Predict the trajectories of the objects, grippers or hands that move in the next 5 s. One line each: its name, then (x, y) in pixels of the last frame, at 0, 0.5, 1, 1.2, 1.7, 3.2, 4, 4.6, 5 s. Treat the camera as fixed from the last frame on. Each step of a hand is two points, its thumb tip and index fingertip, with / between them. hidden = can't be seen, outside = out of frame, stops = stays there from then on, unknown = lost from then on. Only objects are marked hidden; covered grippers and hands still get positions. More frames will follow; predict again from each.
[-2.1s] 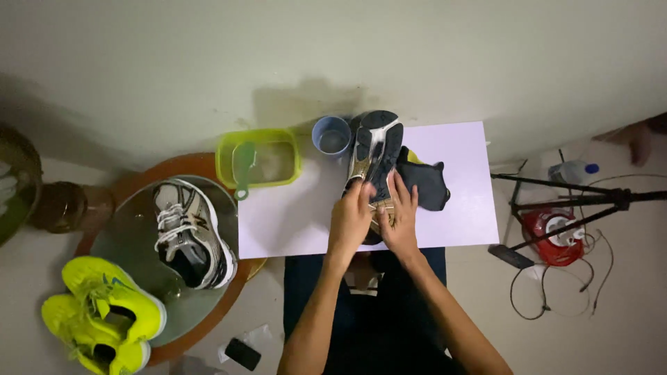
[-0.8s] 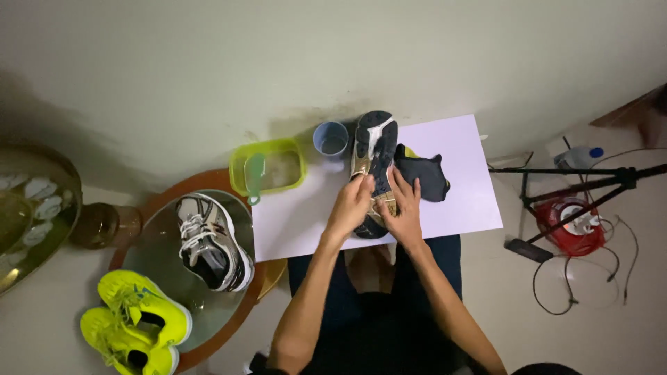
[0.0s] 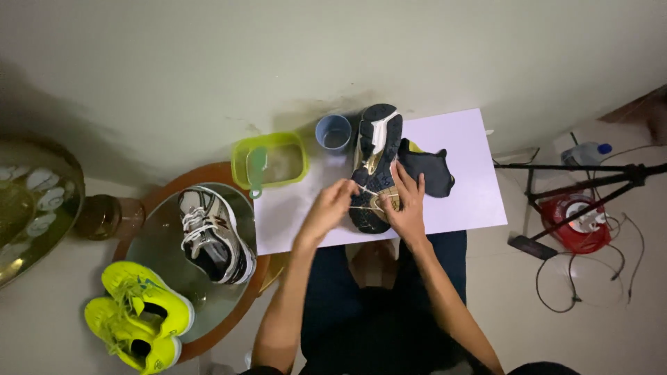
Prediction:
black toothbrush: (367, 178) (323, 133) (322, 133) (310, 134) (320, 135) (371, 165) (370, 157) (373, 160) (365, 189)
left hand: (348, 184)/(357, 194) (321, 132)/(314, 137) (315, 131)/(310, 128) (299, 136)/(295, 139) (311, 150)/(311, 144) (369, 183)/(375, 176) (367, 173)/(376, 170) (370, 174)/(381, 176) (361, 203)/(372, 203)

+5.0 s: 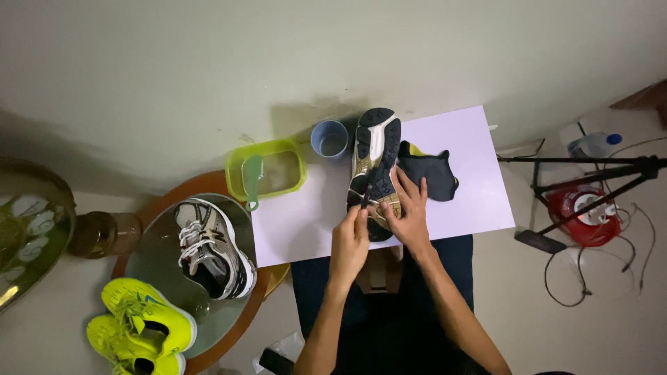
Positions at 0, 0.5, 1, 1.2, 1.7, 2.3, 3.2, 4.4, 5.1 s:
black toothbrush: (367, 196) (364, 201) (370, 195) (370, 174) (369, 189) (370, 169) (368, 176) (339, 174) (335, 170)
dark gray and yellow cloth: (431, 174) (431, 174) (431, 174) (431, 174) (431, 174) (431, 174) (431, 174) (403, 143) (363, 170)
left hand: (363, 211)/(376, 210) (363, 216)/(371, 217) (370, 211)/(376, 212) (371, 189)/(377, 193) (374, 203)/(377, 202) (361, 181)/(373, 192) (363, 194)/(372, 209) (366, 200)/(338, 187) (367, 200)/(341, 185)
right hand: (381, 201)/(390, 169) (381, 201)/(391, 169) (378, 203)/(389, 171) (377, 200)/(388, 169) (379, 200)/(388, 169) (376, 203)/(385, 172) (377, 201)/(385, 170) (403, 159)/(414, 129) (368, 190)/(371, 156)

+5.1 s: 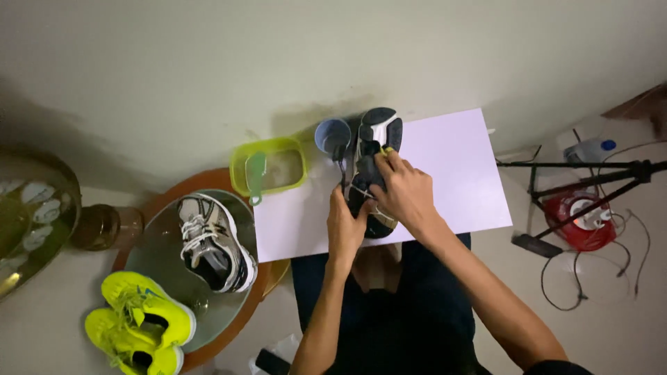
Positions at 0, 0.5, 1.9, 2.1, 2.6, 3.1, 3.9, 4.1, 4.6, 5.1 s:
black toothbrush: (342, 170) (340, 172) hidden hidden (321, 142) (322, 148) (366, 238) (352, 231) (351, 217) (357, 215)
dark gray and yellow cloth: (370, 170) (386, 187) (422, 169) stops
left hand: (373, 200)/(347, 185) (372, 201)/(343, 186) (322, 132)/(324, 134) (320, 127)/(324, 127) (307, 149)/(307, 148) (313, 164)/(314, 159) (357, 246)/(364, 248) (346, 240)/(352, 244) (348, 227)/(353, 234) (355, 225)/(360, 227)
right hand: (374, 190)/(378, 158) (389, 187)/(388, 184) (388, 193)/(400, 163) (386, 191)/(401, 163) (387, 188)/(397, 169) (383, 186)/(393, 173) (386, 186)/(390, 170) (389, 186)/(390, 171) stops

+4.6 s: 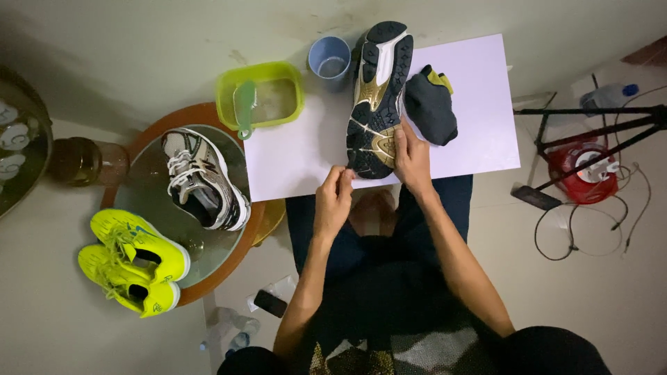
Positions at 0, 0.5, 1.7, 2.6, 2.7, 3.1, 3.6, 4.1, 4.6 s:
black toothbrush: (351, 161) (358, 160) (363, 146) (356, 148) (355, 147) (373, 134) (375, 141) (367, 174) (360, 185)
left hand: (347, 171)/(352, 179) (355, 169)/(360, 173) (355, 150)/(353, 170) (354, 158)/(356, 168) (355, 158)/(360, 169) (369, 147)/(373, 153) (372, 151)/(375, 161) (366, 184)/(368, 186) (359, 194)/(363, 206)

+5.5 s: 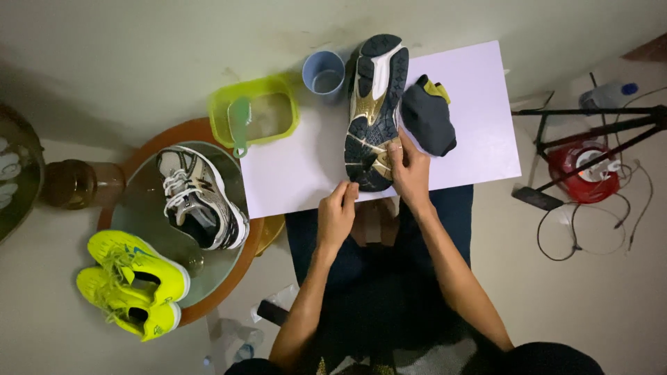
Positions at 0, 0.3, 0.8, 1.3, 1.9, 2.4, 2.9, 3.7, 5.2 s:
black toothbrush: (361, 177) (359, 194) (381, 191) (371, 191) (396, 188) (388, 184) (360, 172) (321, 77) (314, 87)
green scrub brush: (240, 123) (240, 123) (240, 123) (240, 123) (240, 123) (240, 123) (240, 123) (240, 123) (266, 109)
left hand: (355, 184)/(355, 199) (354, 203)/(352, 217) (371, 197)/(361, 203) (365, 200)/(356, 207) (385, 190)/(372, 201) (376, 188)/(365, 191) (353, 170)/(341, 177) (315, 78)/(313, 66) (257, 125)/(258, 113)

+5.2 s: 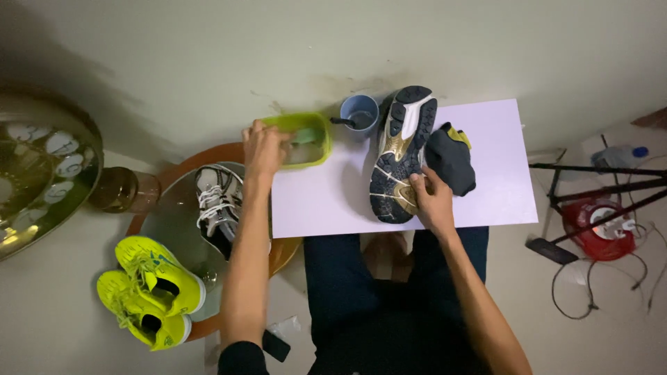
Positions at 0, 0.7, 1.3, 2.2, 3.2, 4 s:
green scrub brush: (296, 138) (360, 177) (393, 165) (393, 168) (376, 177) (373, 212)
left hand: (285, 152)/(289, 140) (351, 189)/(350, 183) (387, 176)/(388, 188) (384, 178)/(386, 191) (372, 190)/(380, 205) (371, 224)/(374, 244)
right hand: (408, 173)/(417, 168) (412, 181)/(420, 159) (403, 196)/(422, 154) stops

